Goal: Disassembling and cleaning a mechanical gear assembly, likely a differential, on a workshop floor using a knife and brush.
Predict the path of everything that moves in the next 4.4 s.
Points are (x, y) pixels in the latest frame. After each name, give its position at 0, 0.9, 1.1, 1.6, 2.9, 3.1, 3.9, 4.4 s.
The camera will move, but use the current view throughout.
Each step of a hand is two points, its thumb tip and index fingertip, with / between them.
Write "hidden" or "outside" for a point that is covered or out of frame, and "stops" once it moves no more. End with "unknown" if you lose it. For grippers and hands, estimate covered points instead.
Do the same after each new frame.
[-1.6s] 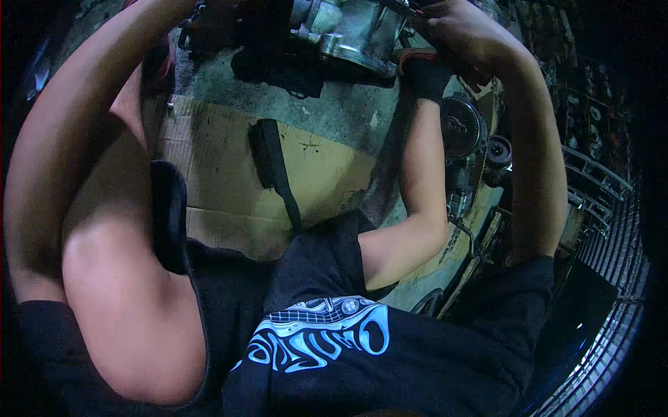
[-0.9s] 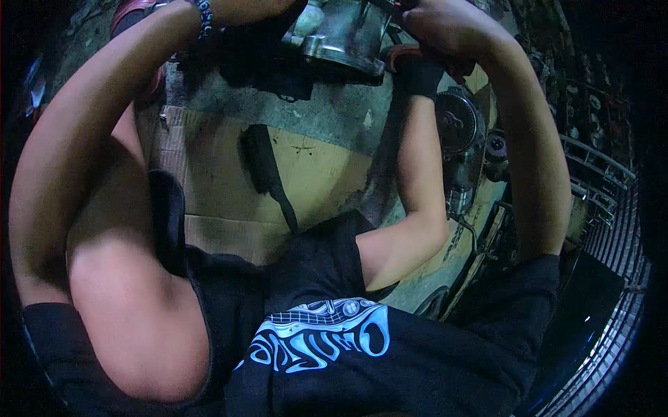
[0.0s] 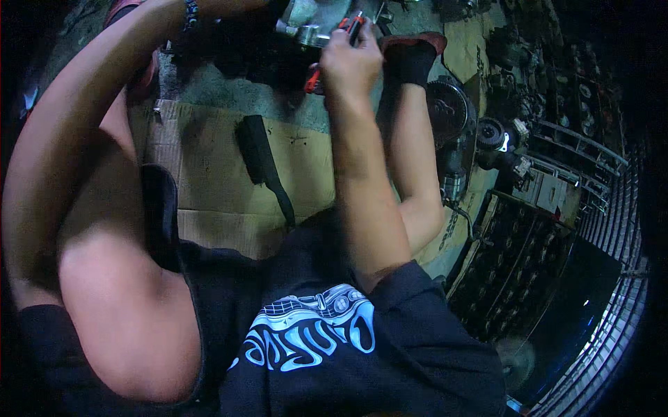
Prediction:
orange and black utility knife: (344, 40) (332, 157) (316, 159) (313, 160) (328, 35) (322, 39) (315, 31) (321, 34)
black rag: hidden (357, 11) (362, 15) (331, 7) outside (313, 0) (302, 3) (305, 5)
metal gear housing assembly: (318, 16) (334, 15) stops
left hand: outside (357, 29)/outside (361, 34)/(384, 7) outside outside outside outside outside
right hand: (331, 29)/(348, 20) (329, 169)/(335, 144) (316, 173)/(319, 151) (315, 171)/(317, 151) (318, 46)/(334, 30) (306, 44)/(324, 32) (292, 19)/(321, 23) (297, 25)/(324, 25)

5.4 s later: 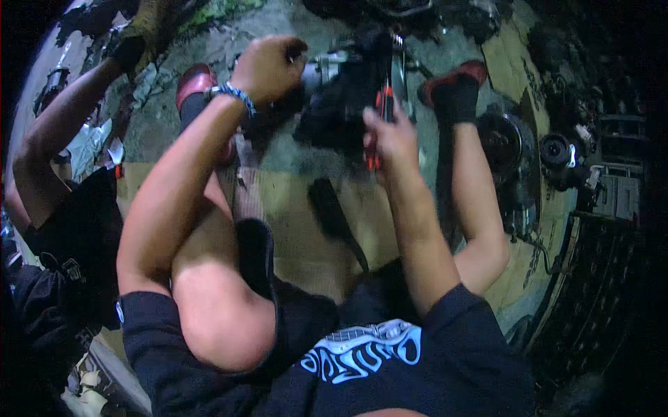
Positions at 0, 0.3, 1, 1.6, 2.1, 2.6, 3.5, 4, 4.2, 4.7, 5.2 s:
orange and black utility knife: (384, 106) (397, 117) (425, 175) (395, 190) (392, 187) (395, 185) (389, 185) (392, 187) (392, 186) (391, 186) (410, 179)
black rag: (353, 81) (357, 85) (362, 65) (356, 53) (358, 61) (326, 81) (344, 72) (328, 73) (328, 77) (328, 74) (333, 67)
left hand: (303, 56)/(303, 46) (295, 57)/(294, 46) (353, 79)/(357, 49) (387, 95)/(343, 61) (363, 84)/(351, 68) (326, 72)/(312, 60) (354, 45)/(365, 26) (351, 44)/(343, 28) (352, 41)/(344, 26) (348, 38)/(352, 11) (345, 44)/(335, 11)
right hand: (362, 112)/(377, 96) (372, 110)/(385, 96) (411, 186)/(422, 167) (386, 209)/(393, 185) (384, 202)/(389, 184) (390, 194)/(388, 191) (384, 200)/(387, 194) (387, 199)/(390, 195) (388, 199)/(392, 193) (386, 198)/(388, 190) (402, 194)/(403, 187)

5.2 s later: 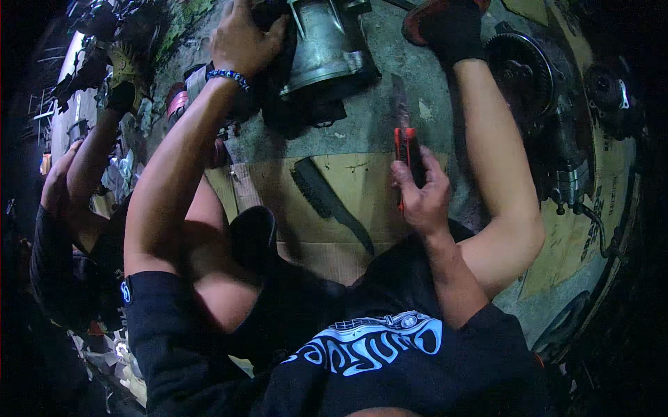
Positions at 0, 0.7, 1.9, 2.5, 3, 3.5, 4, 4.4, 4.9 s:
orange and black utility knife: (405, 144) (397, 144) (317, 53) (420, 123) (422, 129) (422, 128) (421, 132) (413, 131) (408, 130)
black rag: (273, 44) (273, 44) (283, 51) (285, 30) (278, 30) (276, 27) (283, 32) (288, 41) (298, 67)
left hand: (275, 15)/outside (281, 21)/outside (284, 29)/outside (301, 52)/(283, 34) (311, 59)/(291, 12) (328, 49)/(297, 3) (323, 43)/(287, 17) (313, 51)/(293, 21) (283, 65)/(292, 21)
right hand: (394, 165)/(401, 154) (384, 168)/(394, 145) (309, 78)/(326, 50) (411, 147)/(420, 113) (417, 160)/(429, 124) (416, 160)/(427, 126) (415, 163)/(426, 128) (409, 165)/(419, 129) (404, 166)/(413, 128)

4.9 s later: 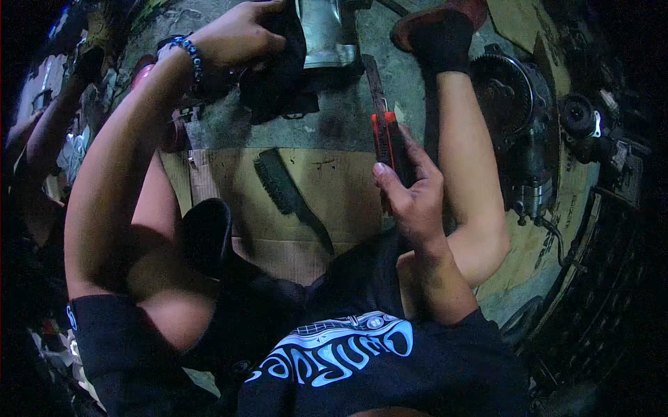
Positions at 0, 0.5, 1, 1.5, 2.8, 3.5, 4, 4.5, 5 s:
orange and black utility knife: (385, 131) (383, 131) (388, 133) (391, 128) (396, 128) (396, 126) (398, 130) (404, 127) (395, 128)
black rag: (280, 52) (260, 62) (267, 48) (239, 29) (238, 40) (241, 39) (241, 37) (243, 30) (232, 48)
metal gear housing assembly: (324, 27) (324, 27) (324, 27) (311, 33) (303, 36) (307, 37) (304, 38) (299, 38) (299, 44)
left hand: (266, 48)/(284, 5) (267, 8)/outside (270, 22)/outside (277, 49)/(272, 17) (251, 6)/(246, 2) (257, 2)/(253, 12) (242, 5)/(231, 6) (249, 12)/(245, 1) (241, 4)/outside
right hand: (377, 167)/(390, 130) (373, 163)/(389, 129) (376, 168)/(389, 133) (380, 161)/(395, 129) (386, 163)/(398, 130) (386, 161)/(399, 130) (388, 164)/(401, 132) (393, 157)/(403, 128) (388, 160)/(401, 128)

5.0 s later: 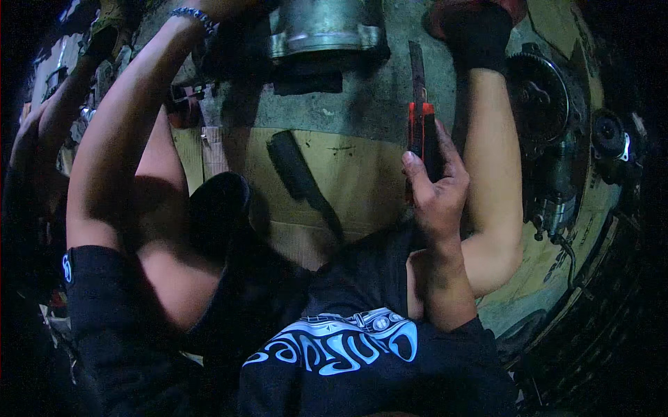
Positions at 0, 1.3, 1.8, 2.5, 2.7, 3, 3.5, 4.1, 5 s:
orange and black utility knife: (421, 121) (416, 116) (411, 120) (354, 2) outside outside outside outside outside
black rag: (250, 23) (260, 41) (259, 35) (252, 43) hidden hidden hidden (244, 37) (242, 16)
metal gear housing assembly: (324, 21) (329, 17) (332, 13) (326, 24) (313, 24) (310, 19) (312, 19) (313, 16) (314, 8)
left hand: outside (275, 3)/outside (263, 1)/outside (247, 15)/(263, 5) (231, 14)/(233, 11) (225, 16)/(228, 12) (227, 15)/(237, 9) (226, 17)/(234, 12) (222, 19)/(229, 14)
right hand: (410, 154)/(428, 122) (403, 151)/(421, 118) (397, 156)/(415, 121) (375, 17)/outside outside outside outside outside outside

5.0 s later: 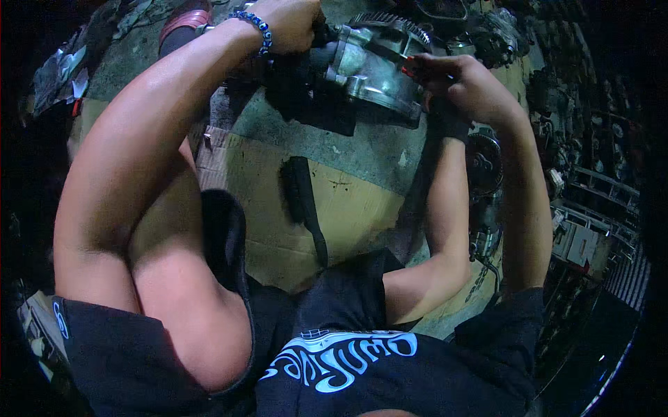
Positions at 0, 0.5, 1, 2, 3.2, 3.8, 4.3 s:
orange and black utility knife: (414, 69) (416, 68) (414, 69) (411, 71) (399, 86) stops
right hand: (437, 85)/(415, 61) (431, 86)/(412, 57) (439, 86)/(414, 59) (428, 89)/(413, 64) (400, 97)/(401, 74) stops

